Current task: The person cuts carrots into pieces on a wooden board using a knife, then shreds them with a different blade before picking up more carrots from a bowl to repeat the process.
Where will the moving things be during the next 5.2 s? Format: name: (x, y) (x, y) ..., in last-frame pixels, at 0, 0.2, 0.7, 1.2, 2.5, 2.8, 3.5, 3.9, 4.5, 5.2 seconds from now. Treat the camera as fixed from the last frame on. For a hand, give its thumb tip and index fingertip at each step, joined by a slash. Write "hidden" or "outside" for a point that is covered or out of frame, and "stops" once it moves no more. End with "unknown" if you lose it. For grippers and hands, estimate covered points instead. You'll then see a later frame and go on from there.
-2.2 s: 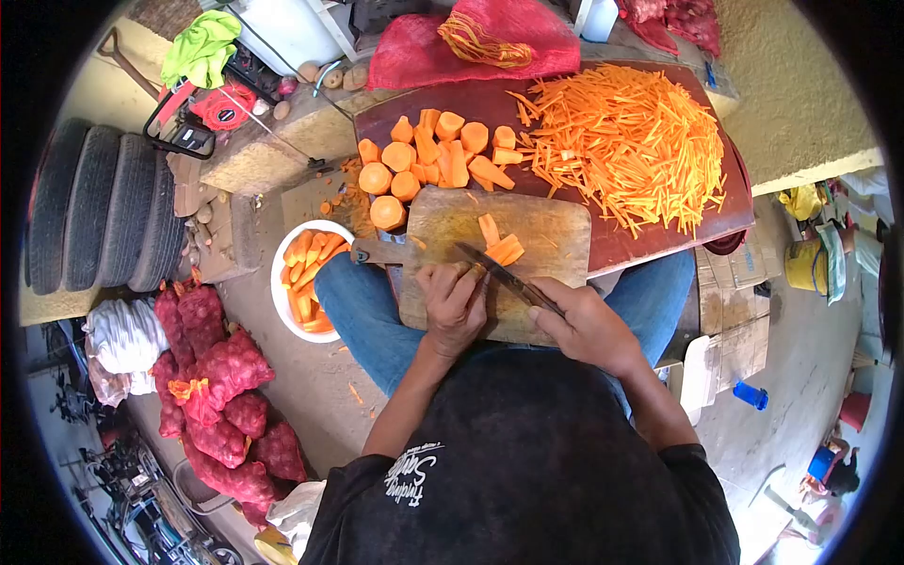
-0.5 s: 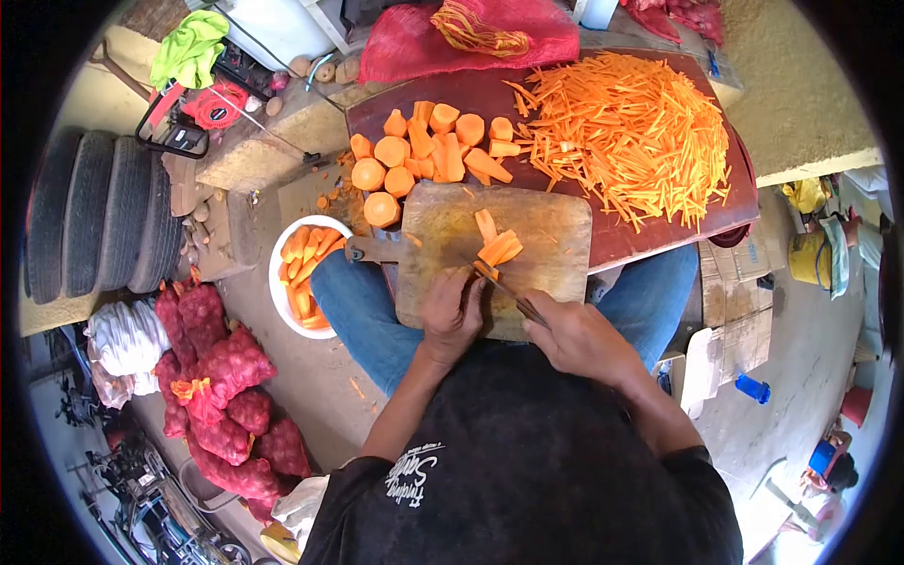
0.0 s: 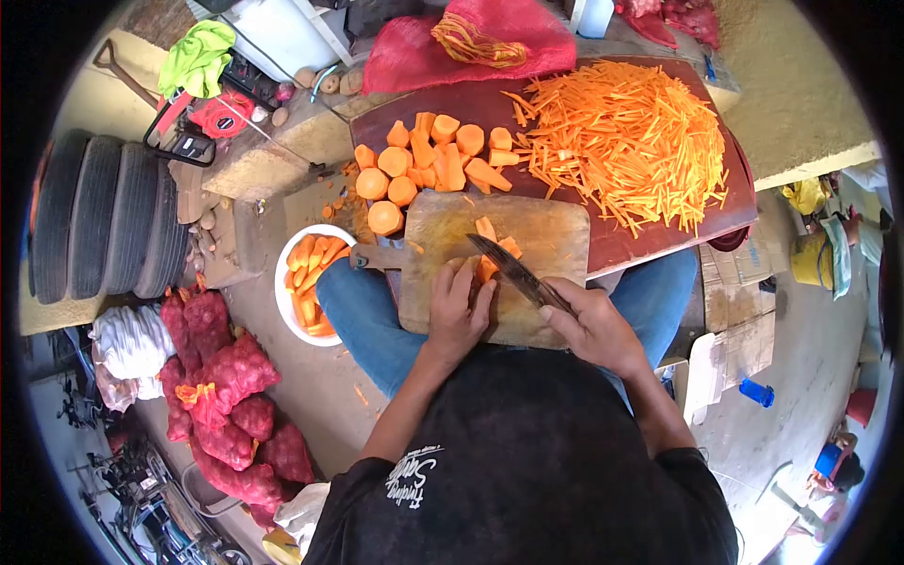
dark-bladed knife with wooden handle: (520, 274) (544, 270) (534, 267) (534, 271) (527, 287) (527, 284) (527, 285) (522, 288) (516, 295) (514, 290)
stack of carrot slices: (484, 270) (495, 258) (497, 254) (468, 278) (457, 276) (477, 272) (482, 265) (483, 267) (478, 267) hidden
irregular carrot slice: (510, 247) (508, 254) (507, 236) (506, 221) stops
left hand: (489, 283)/(479, 260) (498, 279)/(489, 250) (498, 271)/(495, 248) (470, 280)/(473, 263) (463, 294)/(457, 252) (483, 285)/(474, 252) (484, 287)/(481, 268) stops
right hand: (545, 308)/(539, 289) (561, 306)/(558, 285) (545, 298)/(540, 281) (550, 303)/(547, 280) (545, 322)/(545, 302) (546, 319)/(544, 300) (541, 319)/(541, 302) (535, 321)/(535, 299) stops

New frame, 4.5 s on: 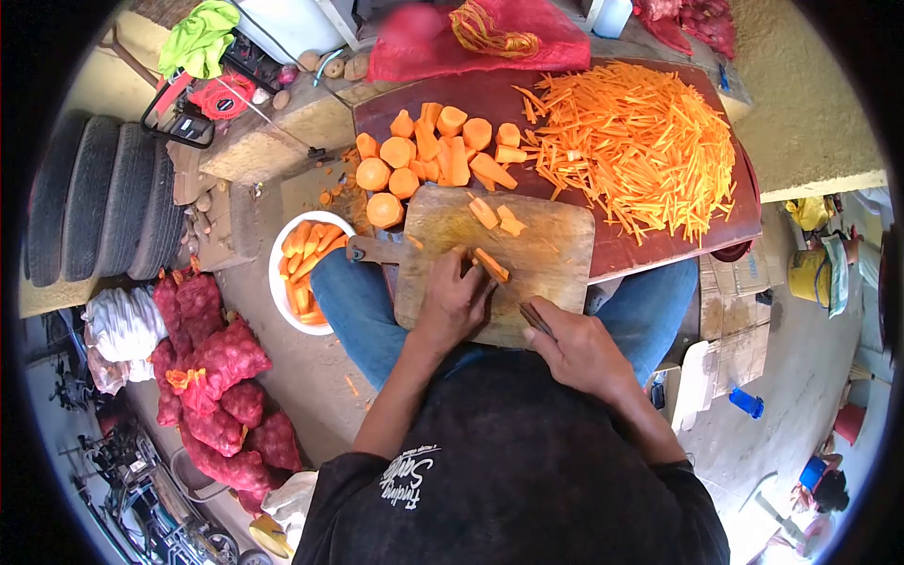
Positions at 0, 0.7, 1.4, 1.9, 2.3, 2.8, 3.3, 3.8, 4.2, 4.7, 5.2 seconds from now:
dark-bladed knife with wooden handle: (517, 299) (515, 294) (507, 294) (509, 289) (502, 282) (503, 287) (502, 288) (501, 287) (501, 285) (498, 282) (498, 290)
left hand: (489, 284)/(486, 266) (489, 283)/(483, 268) (487, 286)/(492, 263) (486, 287)/(486, 270) (485, 286)/(488, 269) (480, 287)/(485, 273) (478, 287)/(481, 275) stops
right hand: (529, 334)/(531, 302) (528, 328)/(529, 302) (523, 331)/(524, 298) (520, 320)/(523, 286) (512, 316)/(518, 283) (516, 323)/(520, 291) (517, 321)/(521, 292) (516, 322)/(523, 297) (517, 318)/(520, 297) (513, 317)/(518, 293) (509, 324)/(519, 303)

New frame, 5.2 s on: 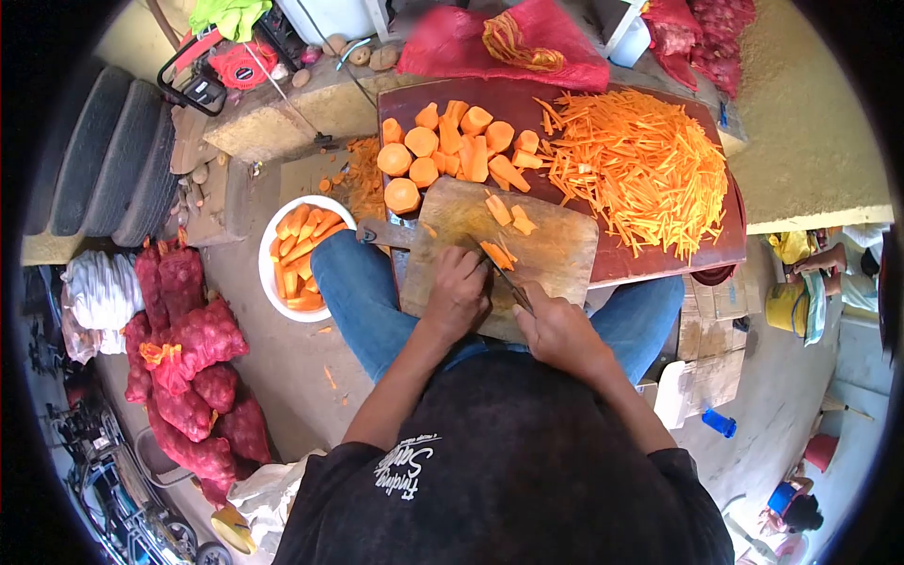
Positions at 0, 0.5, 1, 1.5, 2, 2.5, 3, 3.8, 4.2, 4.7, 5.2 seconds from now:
dark-bladed knife with wooden handle: (508, 282) (559, 277) (539, 287) (624, 237) (568, 303) (607, 239) (561, 275) (579, 280) (552, 265) (560, 296) (554, 293)
irregular carrot slice: (523, 220) (523, 220) (523, 220) (523, 220) (524, 220) (520, 236) (530, 262) (532, 269) (530, 271) (528, 264) (525, 265)
left hand: (482, 284)/(487, 269) (488, 272)/(490, 261) (490, 271)/(497, 255) (543, 223)/(568, 201) (512, 235)/(514, 209) (508, 243)/(512, 230) (527, 280)/(522, 265) (508, 276)/(515, 253) (521, 286)/(529, 263) (518, 289)/(528, 274) (516, 291)/(524, 274)
right hand: (517, 315)/(527, 297) (578, 294)/(570, 306) (561, 284)/(546, 297) (633, 252)/(627, 268) (588, 331)/(580, 318) (614, 266)/(612, 265) (575, 303)/(571, 294) (588, 313)/(585, 311) (559, 296)/(556, 292) (572, 330)/(573, 319) (564, 331)/(573, 321)

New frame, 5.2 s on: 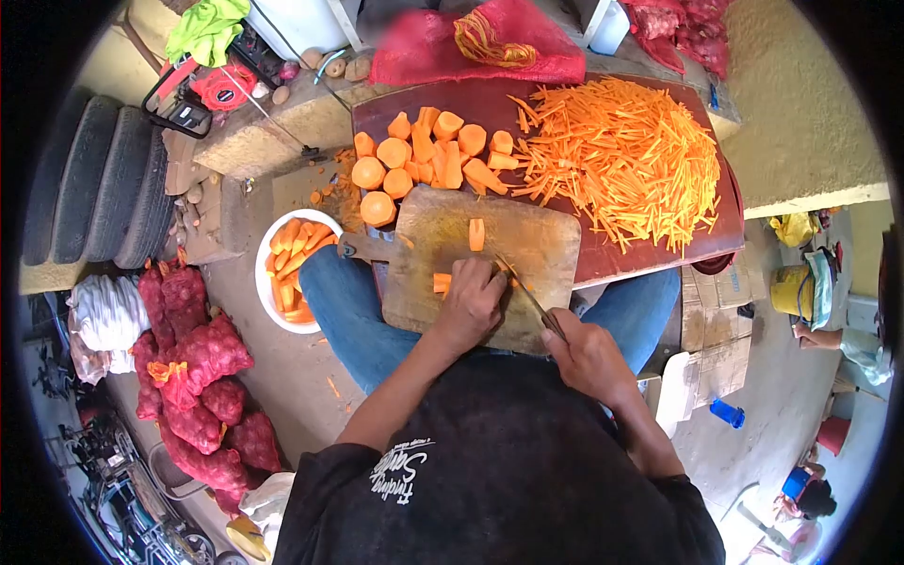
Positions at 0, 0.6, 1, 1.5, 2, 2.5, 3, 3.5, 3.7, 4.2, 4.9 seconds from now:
dark-bladed knife with wooden handle: (533, 298) (531, 300) (528, 299) (535, 296) (527, 301) (553, 296) (581, 248) (544, 278) (536, 274) (524, 279) (508, 280)
left hand: (497, 297)/(503, 279) (497, 296)/(501, 283) (501, 292)/(504, 280) (499, 292)/(501, 282) (502, 289)/(503, 281) (500, 278)/(500, 269) (477, 253)/(477, 229) (479, 245)/(479, 231) (483, 259)/(483, 246) (481, 271)/(487, 257) (475, 276)/(483, 258)
right hand: (545, 337)/(554, 326) (544, 337)/(552, 328) (546, 330)/(552, 325) (554, 334)/(557, 327) (543, 339)/(551, 326) (569, 333)/(568, 327) (592, 284)/(599, 279) (556, 307)/(556, 303) (549, 306)/(555, 302) (536, 309)/(542, 299) (517, 314)/(517, 276)

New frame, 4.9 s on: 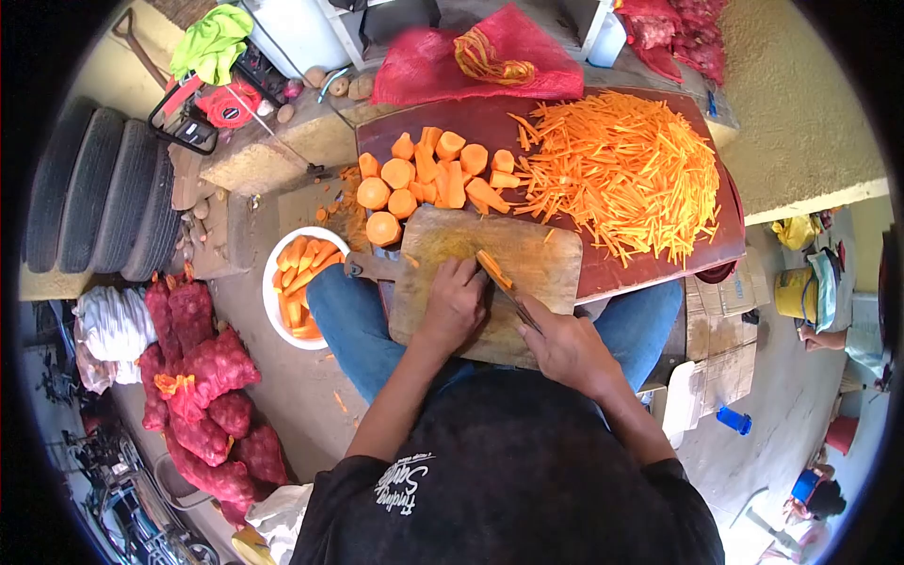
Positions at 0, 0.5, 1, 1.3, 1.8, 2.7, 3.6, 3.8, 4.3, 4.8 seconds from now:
dark-bladed knife with wooden handle: (511, 298) (509, 298) (510, 294) (514, 302) (584, 243) (580, 268) (530, 308) (527, 319) (541, 324) (525, 311)
stack of carrot slices: (451, 301) (451, 301) (451, 301) (451, 301) (451, 301) (451, 301) (454, 301) (465, 293) (482, 283) (487, 282)
left hand: (479, 294)/(487, 276) (480, 295)/(484, 275) (481, 289)/(483, 277) (471, 278)/(472, 272) (485, 285)/(481, 275) (540, 226)/(534, 195) (454, 315)/(452, 286) (461, 313)/(466, 289) (463, 289)/(471, 277) (484, 303)/(486, 289)
right hand: (520, 331)/(520, 294) (520, 329)/(518, 294) (524, 324)/(524, 294) (530, 333)/(526, 306) (590, 274)/(592, 248) (594, 307)/(587, 284) (550, 347)/(548, 315) (543, 352)/(540, 319) (554, 355)/(552, 333) (536, 344)/(535, 315)

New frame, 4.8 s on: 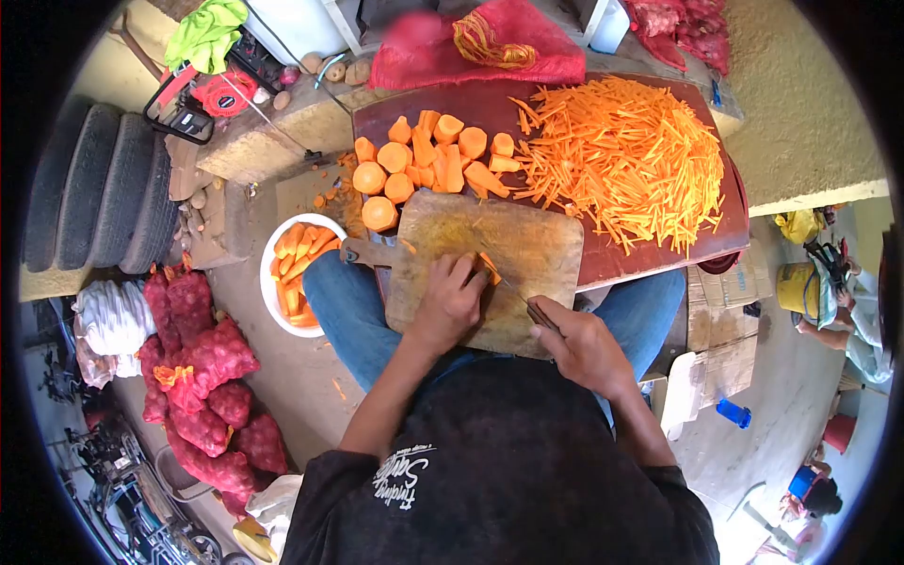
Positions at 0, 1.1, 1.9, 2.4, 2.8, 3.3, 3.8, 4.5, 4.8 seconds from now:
dark-bladed knife with wooden handle: (524, 298) (506, 297) (492, 283) (494, 287) (492, 285) (487, 279) (489, 278) (508, 292) (516, 279)
stack of carrot slices: (486, 268) (480, 267) hidden hidden hidden hidden hidden (455, 280) (483, 276)
left hand: (483, 289)/(485, 275) (478, 289)/(482, 273) (470, 289)/(475, 272) (470, 290)/(473, 275) (469, 290)/(471, 276) (470, 291)/(471, 274) (470, 292)/(473, 274) (452, 295)/(449, 277) (477, 283)/(476, 275)
right hand: (535, 332)/(535, 303) (511, 328)/(513, 293) (503, 315)/(502, 281) (504, 320)/(505, 292) (501, 316)/(503, 290) (501, 309)/(500, 280) (502, 303)/(501, 276) (520, 324)/(521, 299) (526, 314)/(529, 289)

